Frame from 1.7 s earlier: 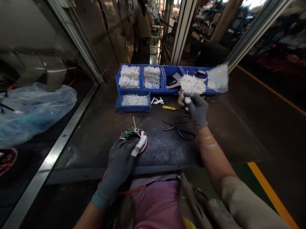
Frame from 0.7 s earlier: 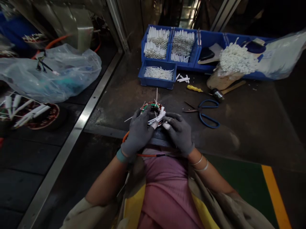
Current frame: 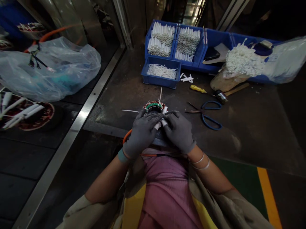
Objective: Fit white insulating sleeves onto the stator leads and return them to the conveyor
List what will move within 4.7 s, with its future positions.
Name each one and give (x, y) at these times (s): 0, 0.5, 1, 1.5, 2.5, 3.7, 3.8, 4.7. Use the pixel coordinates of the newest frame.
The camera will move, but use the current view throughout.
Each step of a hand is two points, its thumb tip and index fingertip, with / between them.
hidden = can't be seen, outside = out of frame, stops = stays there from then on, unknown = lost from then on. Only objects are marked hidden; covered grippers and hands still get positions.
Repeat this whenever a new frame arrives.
white cable tie: (131, 111) (131, 111) (131, 110) (137, 101) hidden hidden hidden hidden
white cable tie: hidden hidden hidden hidden hidden (162, 132) (158, 128) (157, 127)
left hand: (159, 123)/(166, 117) (158, 123)/(166, 117) (158, 123)/(160, 121) (152, 125)/(153, 121) (158, 127)/(157, 123) (159, 128)/(162, 112) (158, 128)/(160, 108) (156, 128)/(158, 107)
right hand: (164, 121)/(163, 120) (167, 124)/(165, 122) (163, 120)/(161, 121) (243, 75)/(236, 71) unknown

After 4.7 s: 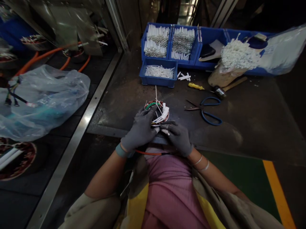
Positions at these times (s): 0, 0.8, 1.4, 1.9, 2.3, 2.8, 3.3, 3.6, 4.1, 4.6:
stator with orange cable and green wire: (156, 114) (157, 114) (157, 115) (156, 115) (157, 118) (155, 117) (151, 117) stops
blue-handled scissors: (204, 109) (204, 109) (204, 109) (204, 109) (204, 110) (200, 105) (191, 110) (191, 111) (200, 104) (196, 99)
left hand: (158, 126)/(158, 107) (158, 123)/(163, 118) (160, 125)/(161, 120) (160, 123)/(159, 123) (160, 129)/(157, 126) (170, 122)/(166, 118) (167, 122)/(167, 115) (166, 123)/(165, 116) stops
right hand: (163, 130)/(159, 129) (162, 123)/(162, 121) (163, 123)/(161, 121) (154, 112)/(155, 113) (210, 115)/(205, 104) (191, 104)/(188, 110) (185, 101)/(181, 111) (182, 104)/(179, 111) (174, 103)/(173, 107) (175, 101)/(174, 103)

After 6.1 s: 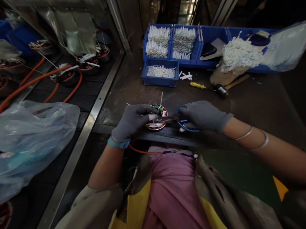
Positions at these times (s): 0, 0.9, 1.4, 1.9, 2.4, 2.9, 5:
blue-handled scissors: (177, 119) (175, 121) (176, 111) (164, 113) (163, 114) (207, 106) (207, 106)
yellow-handled awl: (198, 85) (198, 85) (198, 85) (198, 85) (198, 85) (194, 83) (190, 81)
left hand: (157, 117)/(158, 113) (152, 74)/(154, 61) (156, 96)/(155, 99) (147, 103)/(147, 102) (142, 116)/(144, 116) unknown
right hand: (180, 126)/(184, 117) (179, 128)/(182, 121) (176, 117)/(180, 113) (169, 117)/(172, 114) (167, 120)/(171, 116) (198, 89)/(195, 85) (193, 62)/(181, 77)

